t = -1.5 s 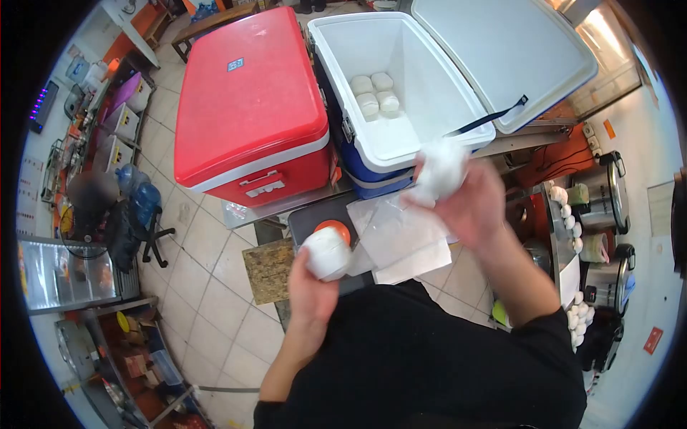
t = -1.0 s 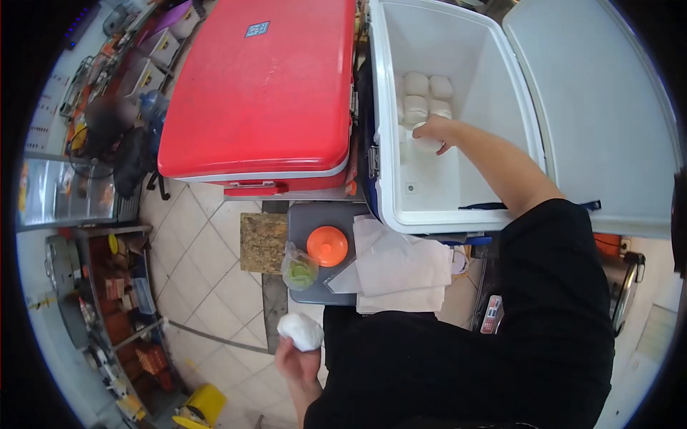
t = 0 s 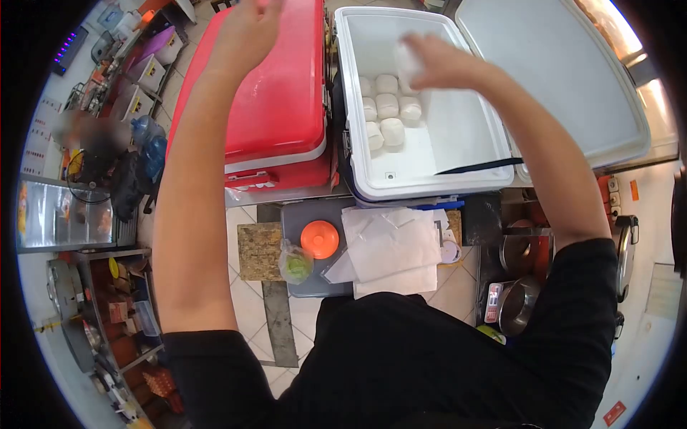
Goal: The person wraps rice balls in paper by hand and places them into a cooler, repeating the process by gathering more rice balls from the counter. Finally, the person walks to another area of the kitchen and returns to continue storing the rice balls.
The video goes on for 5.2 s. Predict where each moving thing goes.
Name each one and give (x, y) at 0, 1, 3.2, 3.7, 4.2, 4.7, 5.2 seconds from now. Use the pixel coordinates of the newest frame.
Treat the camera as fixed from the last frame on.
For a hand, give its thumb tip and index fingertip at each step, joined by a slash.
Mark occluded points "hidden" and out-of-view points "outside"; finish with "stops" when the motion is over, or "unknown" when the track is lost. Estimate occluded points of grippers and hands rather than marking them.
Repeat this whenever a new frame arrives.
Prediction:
pair of paper-wrapped rice balls: (382, 134) (381, 133) (394, 125) stops
paper-wrapped rice ball: (408, 61) (421, 129) stops
left hand: (287, 10)/(286, 5) (258, 35)/(250, 45) unknown
right hand: (418, 83)/(406, 42) (400, 144)/(380, 122) unknown

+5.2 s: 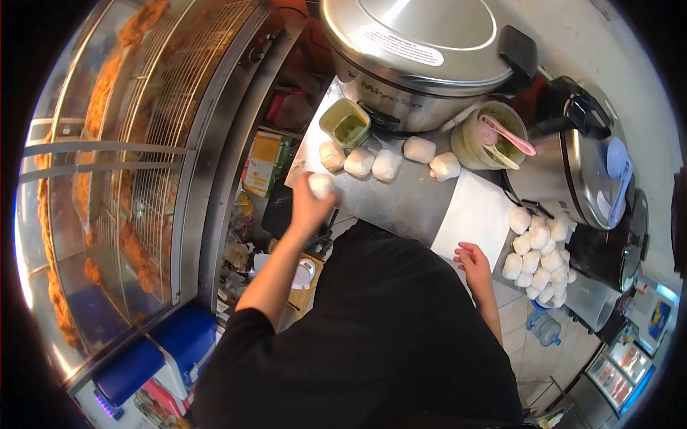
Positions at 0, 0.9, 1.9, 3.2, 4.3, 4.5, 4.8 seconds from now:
red cooler lid: (155, 391) (155, 391) (155, 391) (155, 422) (168, 406) (165, 407) (165, 412)
paper-wrapped rice ball: (320, 187) (485, 307) outside (154, 408) (184, 375) stops
paper-wrapped rice ball: (332, 157) (325, 156) (263, 428) (159, 404) (180, 366) (191, 370) (192, 367)
left hand: (334, 196)/(315, 170) (333, 153)/(315, 156) outside outside outside stops
right hand: (460, 251)/(458, 243) (494, 302)/(489, 290) outside/(260, 422) (159, 414)/(156, 398) (185, 378)/(182, 365) (191, 378)/(192, 368) (192, 374)/(193, 365)

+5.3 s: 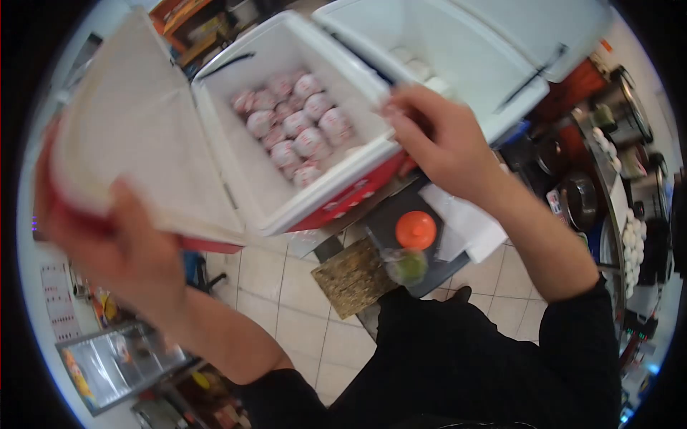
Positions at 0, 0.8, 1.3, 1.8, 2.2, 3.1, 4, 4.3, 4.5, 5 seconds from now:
red cooler lid: (140, 145) (316, 85) stops
paper-wrapped rice ball: (598, 135) (598, 135) (598, 135) (592, 136) (609, 141) (606, 142) (616, 172) (637, 230) (627, 255) (581, 331)
paper-wrapped rice ball: (603, 145) (603, 145) (603, 145) (603, 145) (603, 145) (603, 146) (612, 166) (633, 222) (622, 244) (576, 317)
paper-wrapped rice ball: (610, 150) (610, 150) (610, 150) (610, 150) (610, 150) (610, 150) (607, 146) (602, 144) (610, 143) (593, 176)
paper-wrapped rice ball: (616, 165) (616, 165) (616, 165) (615, 164) (622, 159) (621, 166) (612, 153) (605, 152) (617, 156) (600, 196)
left hand: (120, 174)/(61, 140) (575, 254)/(572, 244) (599, 135)/(589, 129) (595, 142)/(585, 133) (610, 147)/(603, 138) (610, 146)/(600, 140) (621, 173)/(608, 161) (640, 231)/(630, 208) (631, 256)/(620, 234) (588, 329)/(567, 312)
right hand: (396, 131)/(391, 121) (575, 319)/(571, 314) (625, 210)/(619, 210) (614, 159)/(609, 169) (618, 160)/(621, 159) (617, 174)/(619, 166) (608, 160)/(606, 148) (601, 158)/(599, 141) (611, 149)/(606, 139) (603, 180)/(581, 170)

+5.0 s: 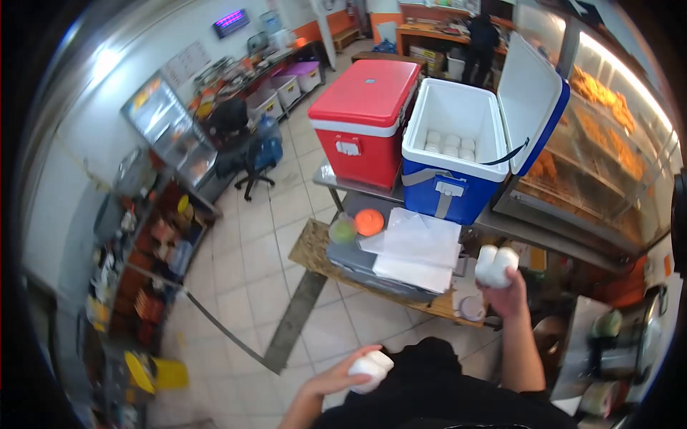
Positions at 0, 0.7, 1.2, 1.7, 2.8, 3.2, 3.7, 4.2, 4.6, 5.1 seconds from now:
paper-wrapped rice ball: (365, 375) (333, 77) (401, 71) hidden hidden (407, 89) (421, 104) (435, 120) (446, 134) hidden
paper-wrapped rice ball: (378, 364) (343, 78) (407, 70) hidden hidden hidden (459, 186) (441, 142) stops
paper-wrapped rice ball: (505, 265) (480, 130) (457, 162) hidden hidden (441, 169) stops
paper-wrapped rice ball: (488, 267) (472, 133) (452, 156) hidden (428, 149) stops
left hand: (369, 379)/(376, 346) (330, 71)/(341, 71) (404, 64)/(413, 67) (411, 70)/(418, 72) (420, 76)/(428, 80) (409, 78)/(417, 81) (409, 78)/(418, 82) (410, 80)/(419, 85) (413, 85)/(423, 90) (409, 86)/(420, 92)
right hand: (510, 271)/(496, 253) (471, 124)/(478, 126) (448, 160)/(457, 162) (421, 176)/(428, 182) (444, 146)/(454, 151) (417, 80)/(421, 80) (458, 187)/(467, 182) (427, 87)/(444, 87) (438, 135)/(449, 139) (412, 200)/(421, 208)

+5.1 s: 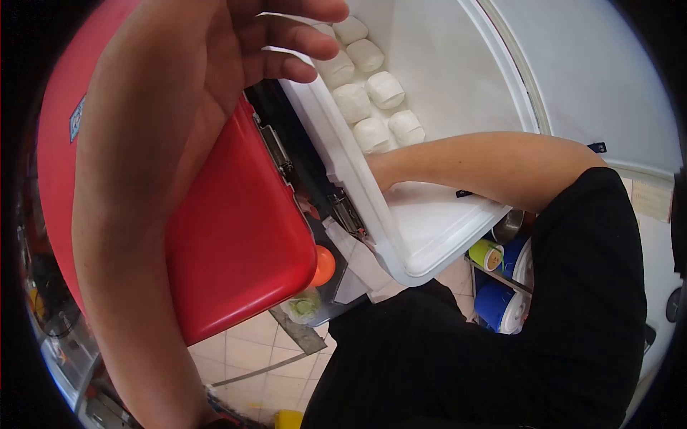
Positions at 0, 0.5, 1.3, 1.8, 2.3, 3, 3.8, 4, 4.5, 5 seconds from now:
paper-wrapped rice ball: (406, 128) (406, 128) (408, 127) (399, 111) stops
left hand: (260, 35)/(309, 19) (239, 194)/(283, 141) (215, 23)/(248, 18) (218, 23)/(253, 20) (192, 32)/(223, 24) (260, 6)/outside (515, 252)/(513, 238) (548, 261)/(548, 254) (561, 288)/(562, 286) (564, 290)/(562, 288)
right hand: (350, 208)/(358, 195) (360, 201)/(370, 190) (429, 158)/(434, 155) (421, 150)/(422, 150) (376, 144)/(366, 124) (382, 187)/(395, 166) (477, 335)/(477, 329) (523, 310)/(520, 308) (557, 289)/(551, 294) (561, 299)/(556, 298)

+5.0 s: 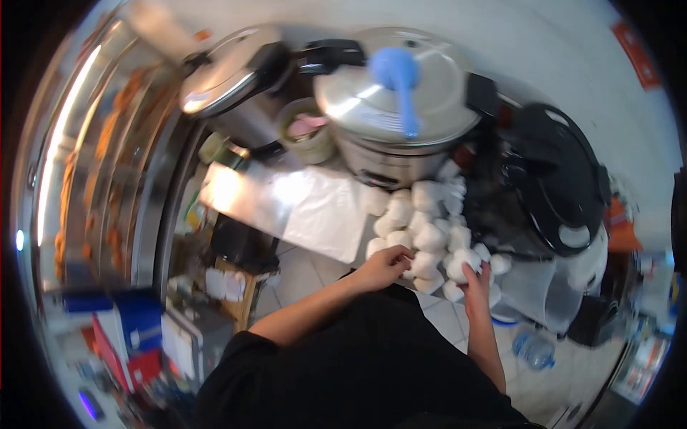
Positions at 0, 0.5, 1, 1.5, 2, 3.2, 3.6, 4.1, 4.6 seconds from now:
paper-wrapped rice ball: (464, 265) (224, 340) (157, 358) (100, 349) (138, 317) (122, 321) hidden hidden hidden
left hand: (409, 264)/(413, 259) (236, 334)/(237, 315) (163, 352)/(165, 345) (106, 350)/(102, 342) (141, 309)/(147, 308) (101, 320)/(102, 317) (85, 368)/(71, 351) (93, 360)/(74, 337) (91, 355)/(69, 330)
right hand: (465, 265)/(475, 258) (252, 343)/(242, 321) (172, 343)/(172, 339) (256, 292)/(261, 294) (251, 336)/(256, 331) (297, 284)/(296, 286) (107, 399)/(74, 374) outside/(114, 426) (168, 357)/(149, 316)

